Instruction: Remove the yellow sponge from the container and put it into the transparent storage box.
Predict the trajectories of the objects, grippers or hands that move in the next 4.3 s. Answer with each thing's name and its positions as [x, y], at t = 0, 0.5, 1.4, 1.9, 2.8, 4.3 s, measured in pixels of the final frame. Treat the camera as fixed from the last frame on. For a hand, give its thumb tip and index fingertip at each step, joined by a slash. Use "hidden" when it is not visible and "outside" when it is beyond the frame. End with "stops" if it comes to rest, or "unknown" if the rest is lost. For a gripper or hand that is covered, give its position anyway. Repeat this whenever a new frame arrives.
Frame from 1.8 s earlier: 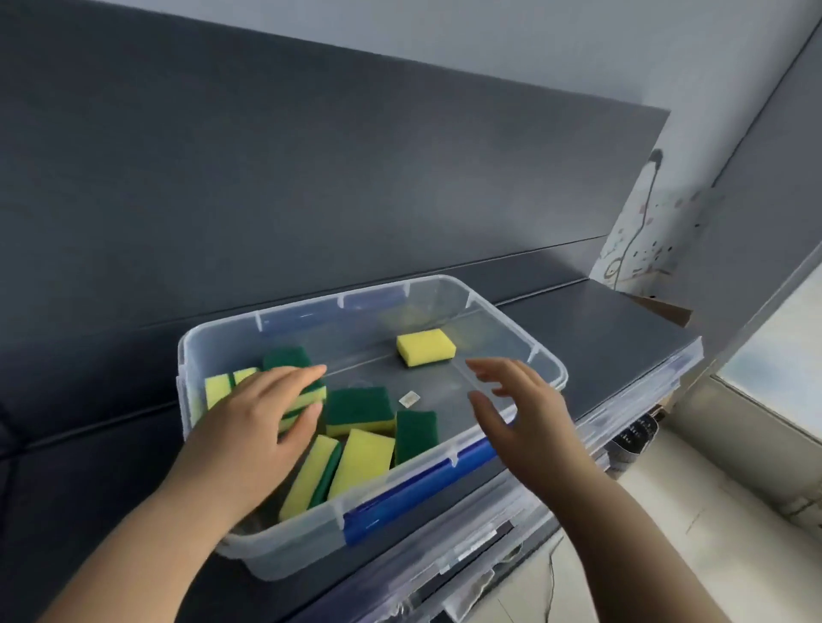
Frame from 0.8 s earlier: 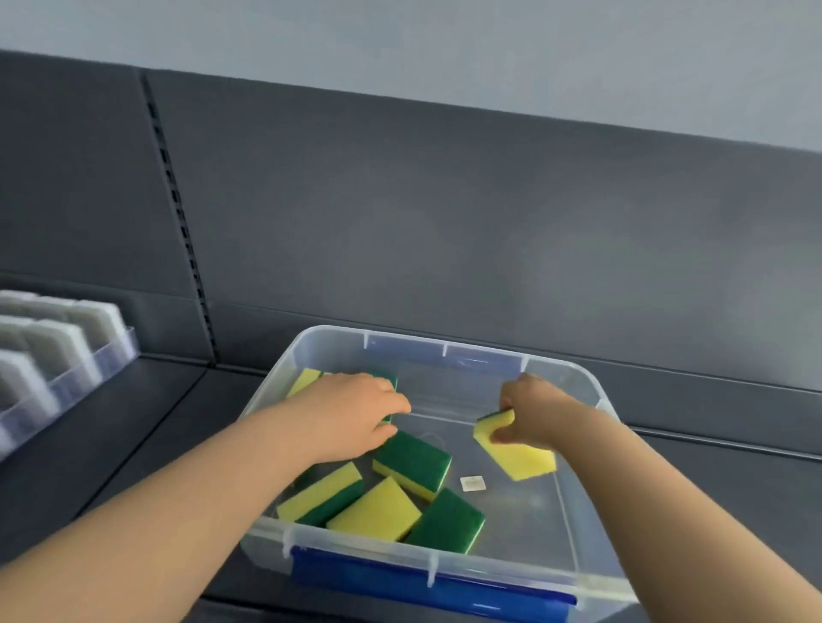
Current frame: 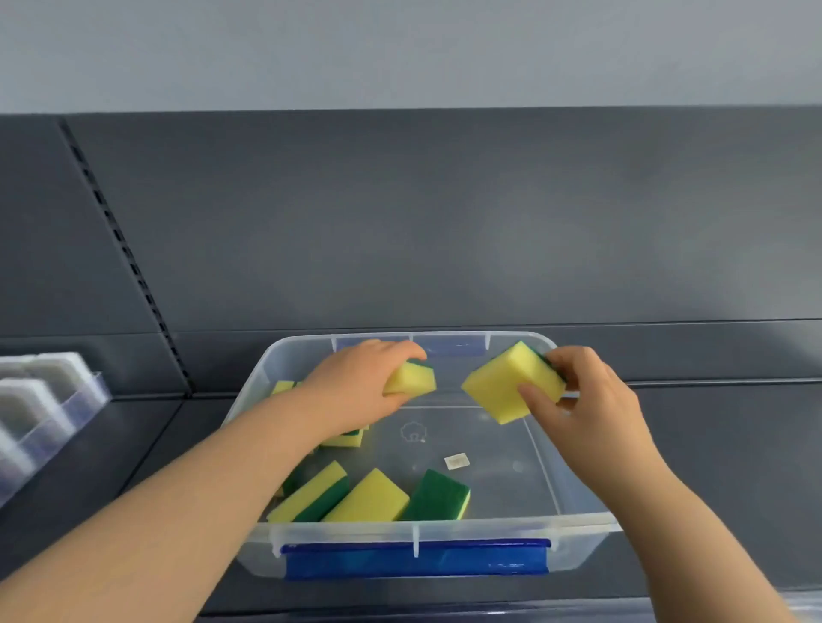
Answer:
yellow sponge with green scouring side: [512, 383] [296, 411] outside outside outside outside
yellow sponge with green scouring side: [408, 379] [151, 468] hidden outside outside outside
left hand: [411, 395]/[430, 357] [171, 501]/[144, 432] unknown
right hand: [519, 387]/[540, 366] [324, 434]/[346, 401] outside outside outside outside

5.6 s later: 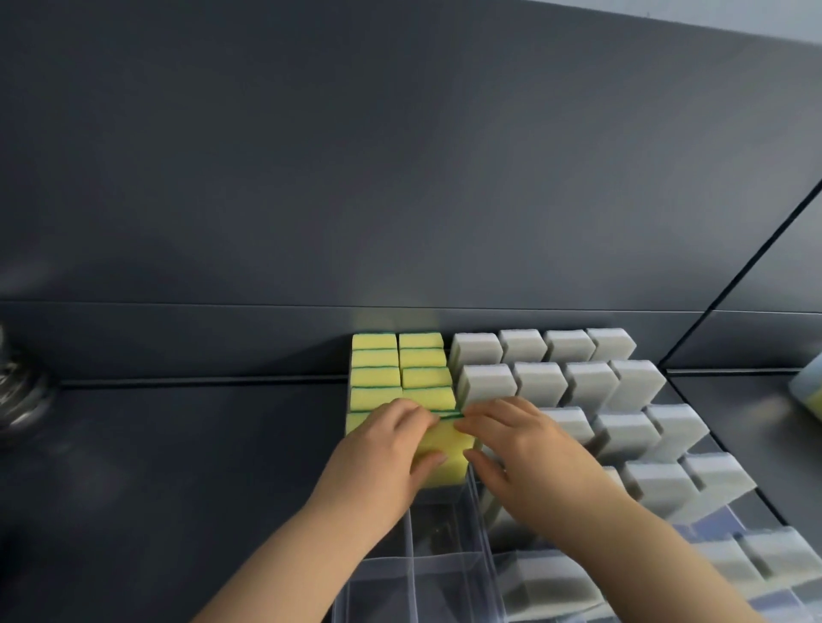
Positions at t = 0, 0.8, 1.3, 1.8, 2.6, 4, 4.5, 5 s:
yellow sponge with green scouring side: [443, 450] [440, 466] [437, 476] stops
left hand: [446, 463]/[437, 424] [429, 470]/[423, 434] [389, 565]/[392, 475] outside outside outside outside outside
right hand: [470, 467]/[458, 437] [455, 467]/[442, 430] [519, 531]/[502, 447] outside outside outside outside outside

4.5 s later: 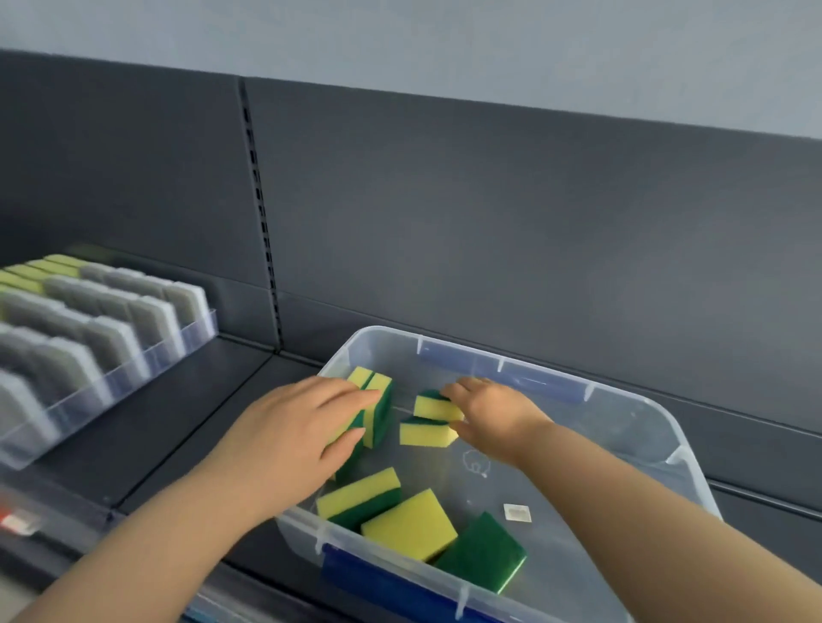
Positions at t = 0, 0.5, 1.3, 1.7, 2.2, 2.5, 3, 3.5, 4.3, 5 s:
yellow sponge with green scouring side: [438, 406] [537, 442] [543, 450] [553, 442] [226, 436] outside outside outside outside outside
yellow sponge with green scouring side: [378, 407] [376, 423] [489, 420] [486, 415] [32, 424] outside outside outside outside outside
left hand: [355, 445]/[375, 406] [369, 414]/[405, 388] [504, 413]/[505, 370] [498, 430]/[475, 382] [45, 450]/[64, 385] outside outside outside outside outside
right hand: [453, 414]/[445, 388] [544, 447]/[543, 422] [561, 441]/[546, 392] [533, 445]/[559, 394] [251, 467]/[306, 407] outside outside outside outside outside

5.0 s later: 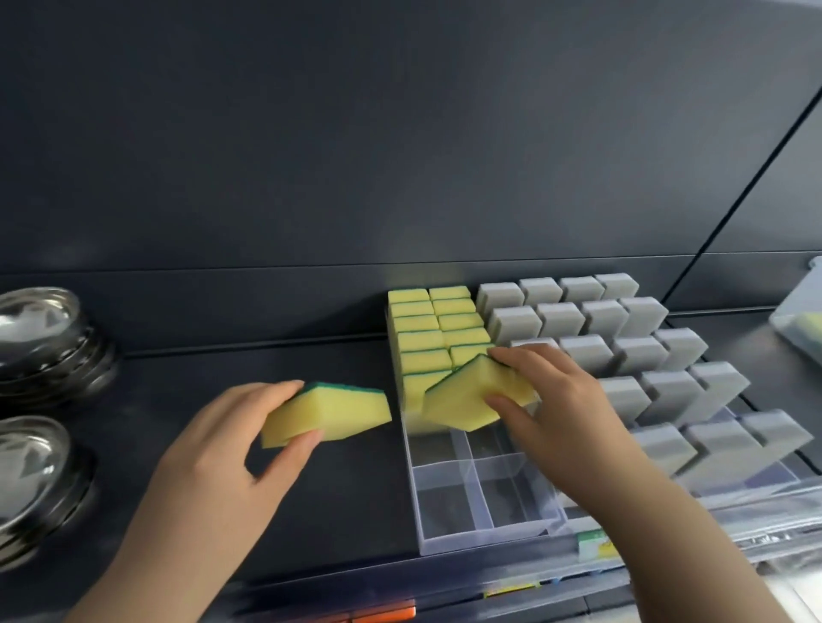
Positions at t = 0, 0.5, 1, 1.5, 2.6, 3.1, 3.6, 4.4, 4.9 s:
yellow sponge with green scouring side: [478, 393] [430, 416] [428, 418] [435, 413] stops
yellow sponge with green scouring side: [326, 412] [280, 439] [275, 451] [347, 447] [444, 432] [442, 449] [447, 460] stops
left hand: [318, 434]/[304, 388] [269, 469]/[257, 414] [266, 485]/[254, 425] [355, 466]/[329, 415] [443, 437]/[438, 398] [425, 463]/[430, 434] [606, 363]/[598, 316] outside outside
right hand: [488, 399]/[484, 352] [430, 402]/[416, 361] [441, 413]/[428, 384] [460, 399]/[454, 369] [469, 430]/[457, 401] [470, 477]/[464, 439] [694, 362]/[678, 310] outside outside

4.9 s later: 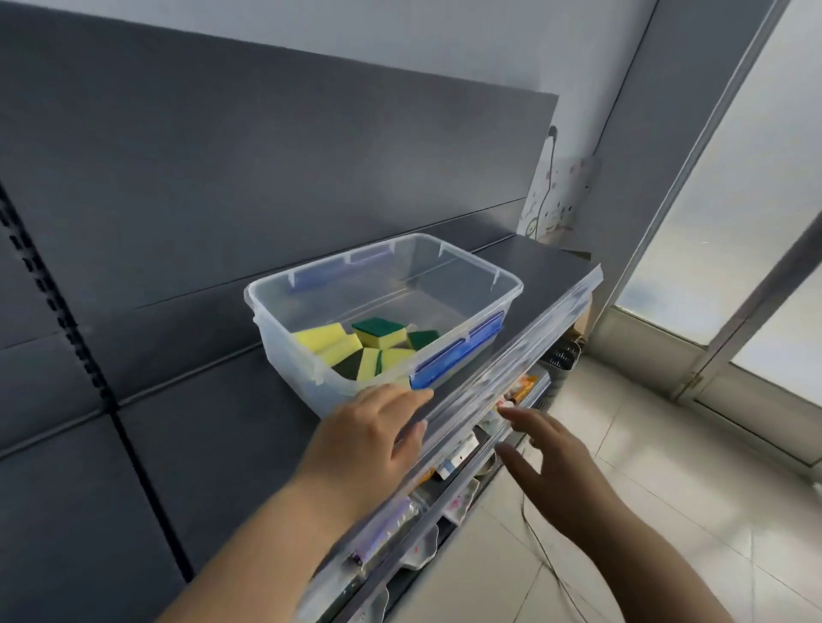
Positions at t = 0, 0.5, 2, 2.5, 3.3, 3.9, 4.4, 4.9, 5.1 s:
yellow sponge with green scouring side: [379, 333] [379, 333] [451, 252] [455, 243] [416, 266] outside hidden hidden hidden
yellow sponge with green scouring side: [317, 338] [317, 338] [336, 341] [373, 292] [349, 309] hidden hidden hidden hidden
left hand: [420, 428]/[429, 394] [365, 293]/[361, 278] [346, 320]/[340, 314] [379, 284]/[371, 270] [393, 310]/[366, 289] unknown
right hand: [492, 450]/[491, 406] [449, 296]/[441, 273] [452, 261]/[439, 238] [453, 254]/[445, 228] [420, 280]/[419, 258] outside unknown

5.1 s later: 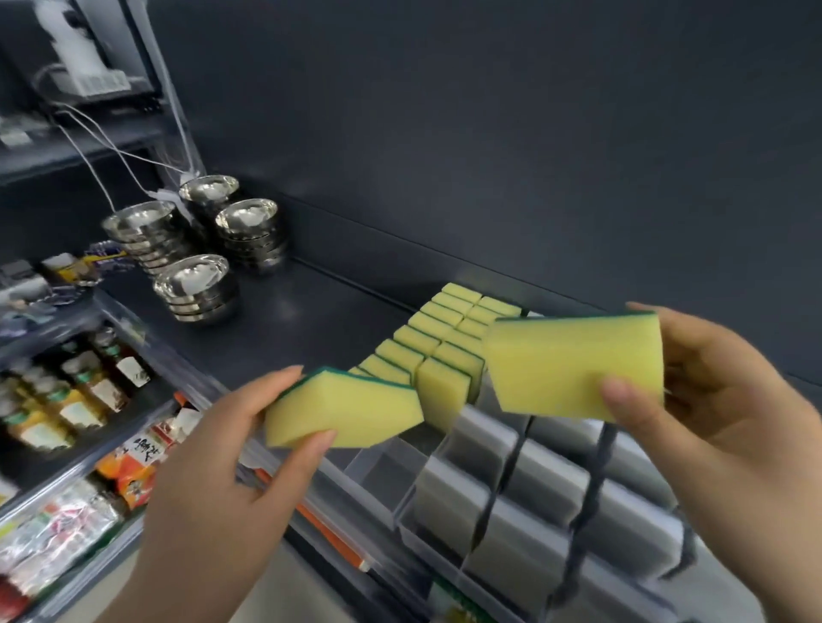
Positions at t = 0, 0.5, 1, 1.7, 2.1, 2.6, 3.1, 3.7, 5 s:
yellow sponge with green scouring side: [574, 365] [431, 312] [408, 338] [420, 372] [416, 381] [407, 400] [416, 383] [427, 361] hidden
yellow sponge with green scouring side: [344, 410] [305, 255] [285, 264] [246, 265] [239, 273] [249, 281] [354, 353] [386, 384] [361, 407]
left hand: [323, 445]/[294, 364] [307, 284]/[311, 236] [297, 290]/[310, 249] [261, 287]/[277, 249] [254, 294]/[272, 259] [261, 302]/[278, 267] [379, 380]/[409, 338] [404, 408]/[435, 375] [388, 372]/[430, 352]
right hand: [616, 397]/[618, 314] [436, 326]/[462, 275] [410, 336]/[435, 305] [423, 372]/[425, 326] [421, 375]/[420, 331] [420, 380]/[424, 337] [392, 363]/[392, 324] [416, 405]/[423, 397] [434, 407]/[479, 371]

